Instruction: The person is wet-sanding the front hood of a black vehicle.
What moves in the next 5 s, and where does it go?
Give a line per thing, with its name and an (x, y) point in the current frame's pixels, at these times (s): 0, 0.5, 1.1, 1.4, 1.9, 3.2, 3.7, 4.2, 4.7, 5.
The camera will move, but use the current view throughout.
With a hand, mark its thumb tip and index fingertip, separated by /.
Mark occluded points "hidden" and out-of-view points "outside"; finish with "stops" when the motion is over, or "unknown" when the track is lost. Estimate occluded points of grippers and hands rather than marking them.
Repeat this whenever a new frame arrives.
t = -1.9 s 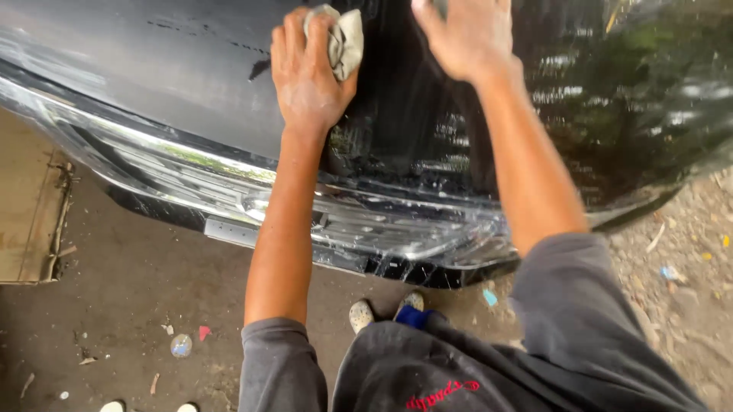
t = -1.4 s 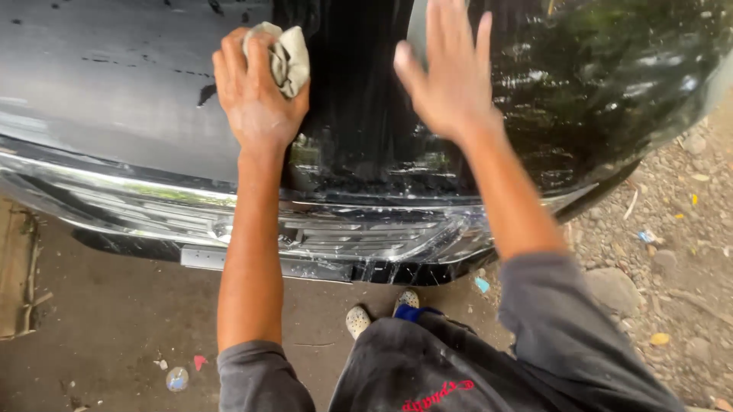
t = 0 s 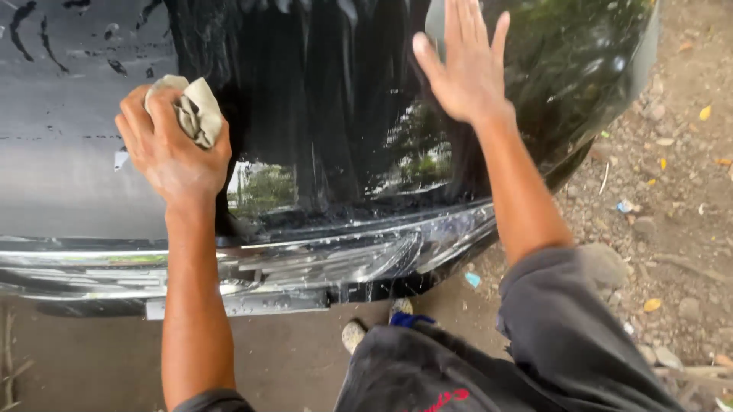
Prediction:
crumpled beige rag: (192, 110) (183, 113) (181, 115) (183, 116) (183, 114) (328, 69) outside outside (309, 31) (267, 72)
grey-green sandpaper piece: (444, 23) (401, 53) (346, 92) (317, 18) outside (497, 113) (551, 10) (531, 28) (499, 72) (519, 28)
left hand: (204, 124)/(177, 97) (201, 127)/(170, 101) (201, 125)/(162, 103) (204, 121)/(163, 102) (207, 118)/(166, 93) (336, 72)/(322, 56) outside outside (318, 61)/(299, 37) (286, 80)/(252, 53)

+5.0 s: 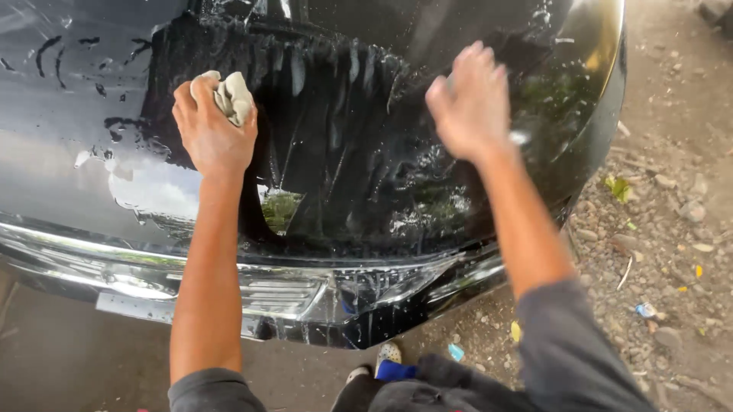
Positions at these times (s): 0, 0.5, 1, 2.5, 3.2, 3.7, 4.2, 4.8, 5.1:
crumpled beige rag: (229, 97) (225, 97) (227, 109) (230, 108) (228, 116) (225, 112) stops
grey-green sandpaper piece: (463, 82) (420, 130) (452, 93) (392, 152) (392, 121) (383, 164) (380, 208) (396, 201) (394, 191)
left hand: (249, 106)/(214, 81) (248, 109)/(208, 83) (246, 115)/(205, 92) (253, 124)/(214, 101) (249, 127)/(210, 104) (247, 129)/(210, 104) unknown
right hand: (442, 82)/(474, 47) (405, 120)/(435, 80) (414, 107)/(442, 65) (373, 152)/(409, 106) (356, 141)/(392, 96) (346, 183)/(380, 133) (346, 213)/(377, 164) (364, 219)/(393, 169) (358, 202)/(390, 152)

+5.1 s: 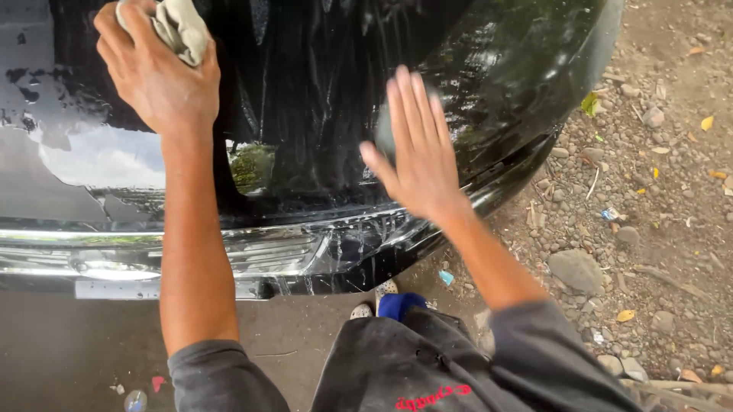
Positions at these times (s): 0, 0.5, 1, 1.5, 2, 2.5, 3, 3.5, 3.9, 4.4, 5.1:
crumpled beige rag: (175, 27) (166, 26) (165, 21) (162, 14) (173, 35) (188, 65) (180, 73) (165, 66) (140, 66) (148, 71) (181, 70)
grey-green sandpaper piece: (405, 121) (412, 165) (452, 148) (478, 137) (522, 117) (567, 82) (594, 45) (587, 24) (566, 128) (589, 85) (474, 148)
left hand: (203, 52)/(150, 12) (203, 48)/(126, 5) (195, 50)/(143, 14) (194, 58)/(147, 18) (192, 63)/(153, 31) (192, 84)/(163, 62) (182, 82)/(155, 63) (180, 73)/(149, 64) (159, 86)/(113, 60) (167, 91)/(133, 76) (247, 159)/(154, 159)
right hand: (364, 137)/(397, 72) (374, 175)/(399, 111) (415, 162)/(447, 101) (447, 138)/(483, 79) (491, 115)/(524, 56) (534, 89)/(562, 24) (565, 60)/(593, 1) (558, 43)/outside (535, 134)/(575, 71) (547, 93)/(589, 54) (457, 149)/(487, 89)

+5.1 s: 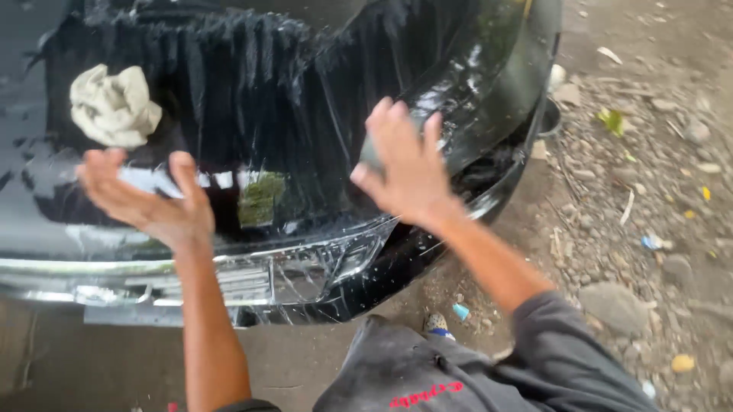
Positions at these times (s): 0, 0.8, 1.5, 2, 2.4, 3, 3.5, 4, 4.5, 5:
grey-green sandpaper piece: (387, 144) (469, 183) (450, 145) (445, 153) (465, 109) (442, 83) (407, 56) (382, 20) (386, 0) outside
left hand: (176, 159)/(99, 158) (470, 184)/(447, 153) (474, 158)/(469, 99) (469, 160)/(467, 107) (498, 123)/(489, 71) (477, 80)/(451, 34) (449, 60)/(413, 20) (429, 15)/outside (418, 19)/outside (470, 11)/outside
right hand: (366, 145)/(395, 91) (493, 145)/(470, 164) (557, 7)/outside (563, 0)/outside (562, 1)/outside (546, 7)/outside (538, 9)/outside (536, 8)/outside stops

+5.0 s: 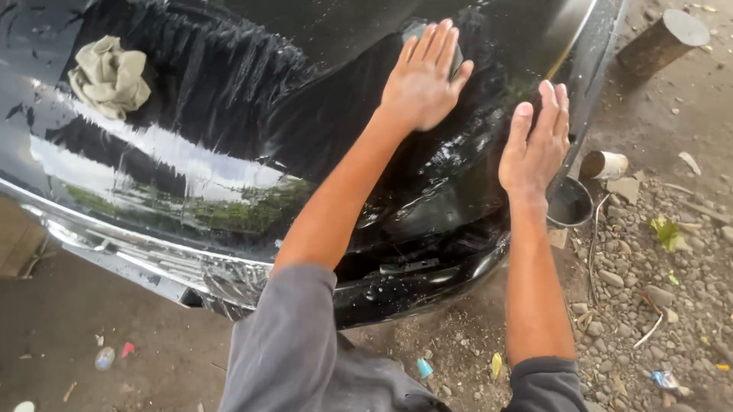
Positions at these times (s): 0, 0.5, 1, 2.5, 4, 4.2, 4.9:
grey-green sandpaper piece: (433, 50) (461, 95) (439, 169) (395, 203) (395, 106) (429, 30) (352, 119)
left hand: (461, 90)/(446, 44) (486, 129)/(479, 76) (459, 204)/(468, 150) (428, 228)/(437, 172) (432, 118)/(418, 66) (457, 46)/outside (396, 123)/(376, 75)
right hand: (528, 105)/(548, 82) (539, 107)/(551, 81) (543, 113)/(553, 87) (547, 114)/(560, 88) (553, 108)/(564, 84) stops

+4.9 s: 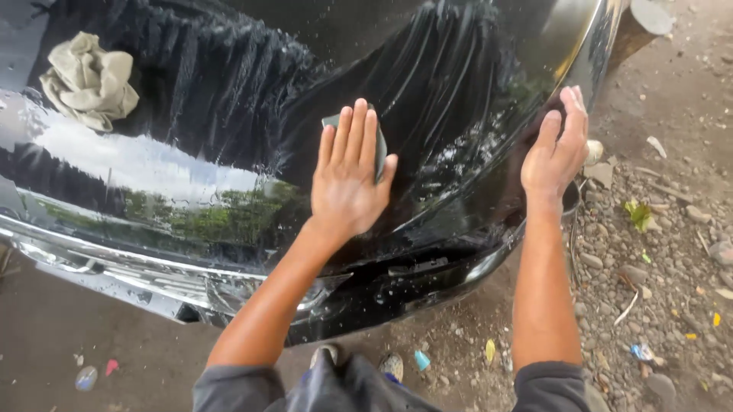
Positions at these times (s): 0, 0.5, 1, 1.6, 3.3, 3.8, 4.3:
grey-green sandpaper piece: (356, 142) (338, 190) (381, 219) (421, 198) (269, 261) (270, 257) (315, 248)
left hand: (402, 143)/(377, 96) (372, 198)/(362, 145) (404, 238)/(416, 186) (440, 237)/(444, 182) (279, 303)/(314, 260) (284, 294)/(317, 251) (333, 286)/(360, 238)
right hand: (555, 114)/(565, 91) (549, 106)/(559, 84) (550, 107)/(560, 82) (536, 115)/(545, 91) unknown

